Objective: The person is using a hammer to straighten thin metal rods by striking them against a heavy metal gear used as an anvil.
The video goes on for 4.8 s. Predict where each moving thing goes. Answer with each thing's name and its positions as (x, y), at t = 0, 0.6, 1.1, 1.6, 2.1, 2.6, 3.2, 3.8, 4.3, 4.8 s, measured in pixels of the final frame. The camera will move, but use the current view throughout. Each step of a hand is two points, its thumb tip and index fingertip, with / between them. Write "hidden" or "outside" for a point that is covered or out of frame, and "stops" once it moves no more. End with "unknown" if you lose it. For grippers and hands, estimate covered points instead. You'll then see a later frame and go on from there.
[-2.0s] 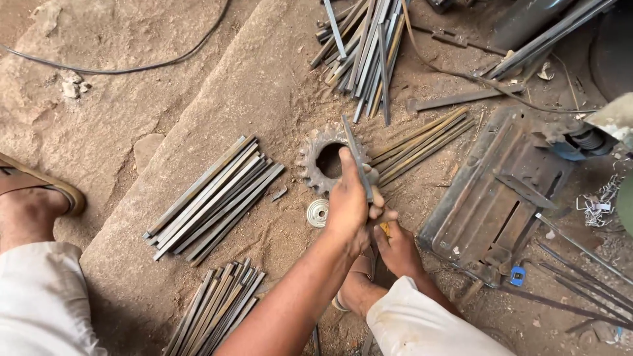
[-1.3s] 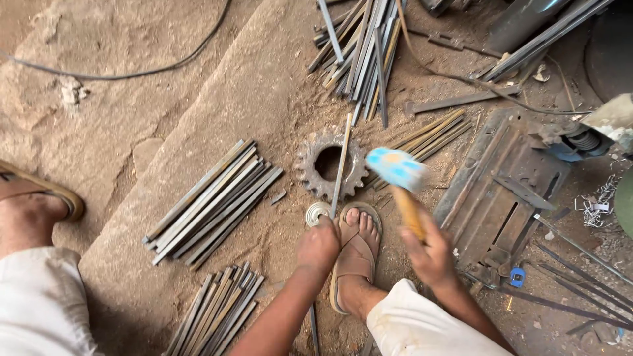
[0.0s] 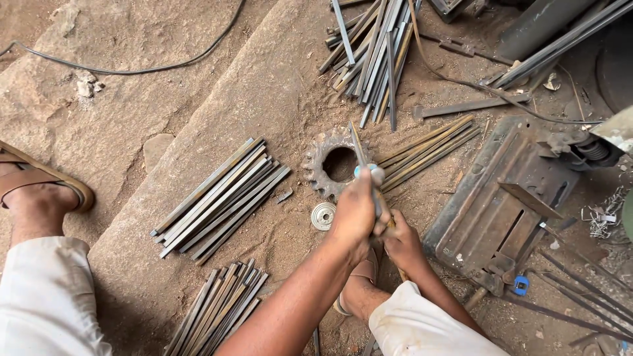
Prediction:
blue-headed hammer with wooden handle: (386, 214) (433, 226) (381, 211) (384, 214) (384, 217) (386, 225) (493, 261) (381, 214) (386, 212) (437, 229)
dark gray square metal rod: (365, 170) (346, 180) (353, 173) (358, 180) (372, 179) (366, 160) (351, 188) (360, 180) (375, 172) (344, 190)
left hand: (362, 168)/(386, 182) (341, 221)/(345, 238) (356, 216)/(359, 216) (359, 175)/(370, 190) (364, 171)/(386, 185) (358, 167)/(379, 180) (333, 244)/(326, 245) (374, 224)/(368, 223) (368, 170)/(389, 192) (334, 226)/(335, 247)
right hand: (382, 229)/(382, 216) (407, 231)/(404, 230) (380, 223)/(387, 217) (381, 227)/(385, 221) (379, 228)/(387, 218) (378, 231)/(385, 220) (448, 254)/(436, 248) (378, 228)/(384, 214) (385, 236)/(384, 217) (412, 235)/(409, 227)

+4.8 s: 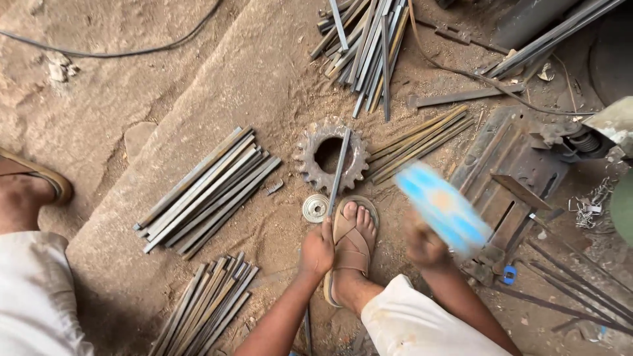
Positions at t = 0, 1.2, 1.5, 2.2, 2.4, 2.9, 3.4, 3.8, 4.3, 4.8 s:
blue-headed hammer with wooden handle: (431, 220) (378, 199) (378, 198) (384, 203) (384, 204) (387, 197) (388, 202) (392, 203) (390, 206) (463, 224)
dark gray square metal rod: (337, 181) (319, 287) stops
gray square metal rod: hidden (236, 209) (260, 189) (357, 163) (362, 172) (366, 156) (366, 157) (368, 158) (364, 168) (343, 173)
left hand: (328, 217)/(329, 238) (227, 215)/(225, 205) (245, 215)/(242, 216) (360, 199)/(356, 213) (363, 176)/(382, 184) (349, 140)/(391, 168) (349, 145)/(385, 169) (354, 155)/(389, 168) (375, 177)/(383, 197) (328, 230)/(324, 231)
right hand: (406, 226)/(404, 217) (372, 212)/(380, 202) (371, 212)/(381, 201) (377, 213)/(386, 206) (378, 215)/(386, 204) (383, 219)/(387, 203) (385, 220)/(386, 204) (381, 220)/(386, 203) (381, 218)/(388, 203) (423, 226)/(419, 227)

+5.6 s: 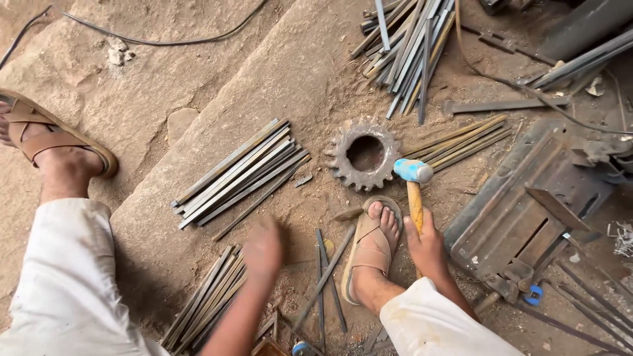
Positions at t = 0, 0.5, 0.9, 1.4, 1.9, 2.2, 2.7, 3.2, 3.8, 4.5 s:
blue-headed hammer with wooden handle: (415, 206) (418, 207) (418, 203) (488, 195) (431, 174) (606, 167) (472, 161) (424, 197) stops
rusty brown square metal rod: (261, 198) (268, 195) (280, 205) (361, 186) (367, 178) (361, 180) (361, 183) (383, 145) (363, 185) (408, 154)
left hand: (280, 226)/(267, 228) (248, 217)/(247, 208) (270, 224)/(267, 221) (352, 208)/(349, 215) (358, 195)/(351, 206) (355, 191)/(350, 215) (356, 193)/(353, 212) (379, 182)/(383, 182) (361, 197)/(374, 217) (396, 134)/(431, 157)
right hand: (407, 219)/(418, 208) (409, 222)/(421, 207) (411, 220)/(422, 206) (473, 221)/(484, 188) (420, 188)/(434, 162) (560, 197)/(571, 163) (455, 178)/(464, 148) (419, 219)/(430, 198) stops

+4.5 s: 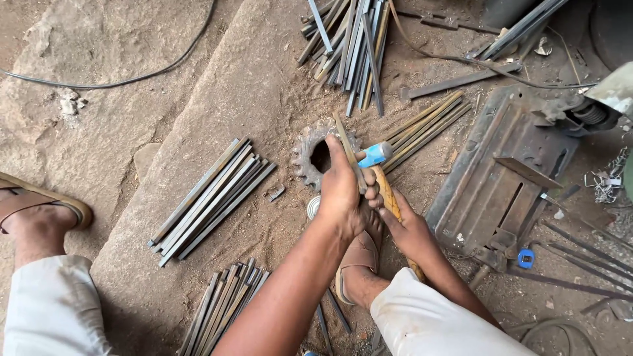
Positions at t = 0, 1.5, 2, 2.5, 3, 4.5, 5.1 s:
blue-headed hammer with wooden handle: (387, 194) (384, 199) (382, 199) (503, 261) (372, 208) (429, 219) (371, 203)
rusty brown square metal rod: (350, 154) (339, 181) (343, 170) (331, 172) (331, 173) (329, 196) (320, 257)
left hand: (328, 139)/(372, 153) (346, 216)/(337, 222) (330, 157)/(366, 173) (329, 212)/(336, 239) (328, 210)/(336, 229) (325, 230)/(334, 243) (317, 273)/(309, 284)
right hand: (382, 213)/(390, 188) (380, 215)/(396, 185) (377, 224)/(391, 189) (464, 272)/(451, 251) (371, 224)/(384, 200) (405, 230)/(402, 221) (367, 218)/(378, 193)

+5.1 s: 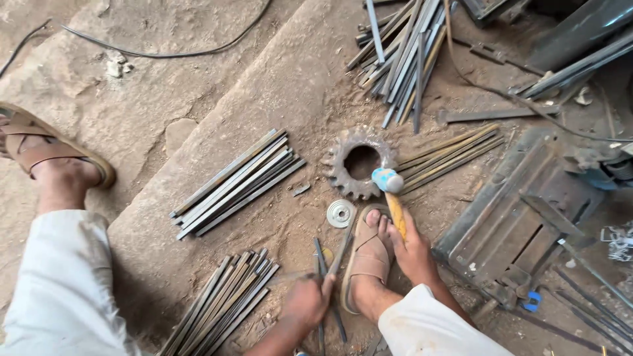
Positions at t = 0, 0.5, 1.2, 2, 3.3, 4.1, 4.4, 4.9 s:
blue-headed hammer with wooden handle: (397, 215) (394, 220) (408, 216) (476, 183) (417, 225) (408, 193) (468, 182) (426, 187)
rusty brown square metal rod: (338, 259) (361, 294) stops
silver-gray square metal rod: hidden (234, 206) (349, 192) (351, 190) (359, 186) (362, 176) (352, 190) (352, 195)
left hand: (332, 275)/(321, 284) (227, 211)/(223, 200) (333, 217)/(330, 213) (340, 213)/(334, 215) (358, 205)/(362, 232) (345, 214)/(338, 232) (344, 211)/(339, 233) (344, 209)/(336, 238)
right hand: (390, 228)/(404, 206) (389, 233)/(401, 210) (404, 234)/(410, 210) (467, 202)/(468, 174) (410, 245)/(422, 219) (407, 204)/(412, 189) (458, 215)/(479, 174) (420, 202)/(428, 170)

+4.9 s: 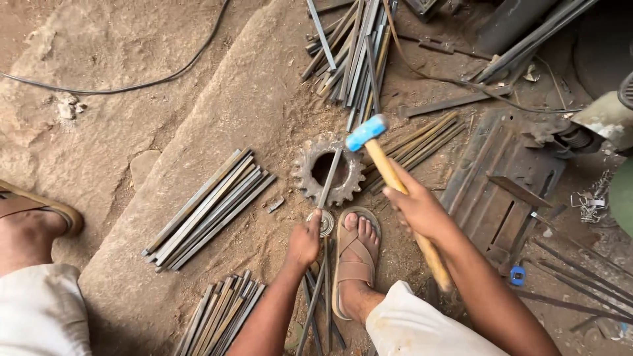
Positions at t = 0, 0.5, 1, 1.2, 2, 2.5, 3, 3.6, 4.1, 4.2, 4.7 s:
blue-headed hammer with wooden handle: (390, 178) (435, 154) (383, 212) (380, 211) (377, 216) (472, 244) (375, 217) stops
silver-gray square metal rod: (324, 195) (324, 193) (342, 193) (350, 179) (351, 185) (340, 143) (333, 148) (348, 170) (348, 173) (345, 176) (334, 165)
left hand: (317, 210)/(315, 239) (315, 208)/(319, 237) (345, 197)/(354, 210) (354, 173)/(370, 189) (359, 199)/(362, 227) (331, 199)/(320, 202) (324, 215)/(321, 219) (341, 160)/(373, 187) (340, 169)/(372, 190) (343, 175)/(370, 197) (329, 220)/(318, 227)
right hand: (385, 194)/(390, 161) (411, 185)/(419, 171) (382, 239)/(392, 206) (380, 240)/(390, 206) (375, 241)/(384, 207) (428, 252)/(430, 230) (375, 234)/(387, 202) (375, 242)/(384, 211) stops

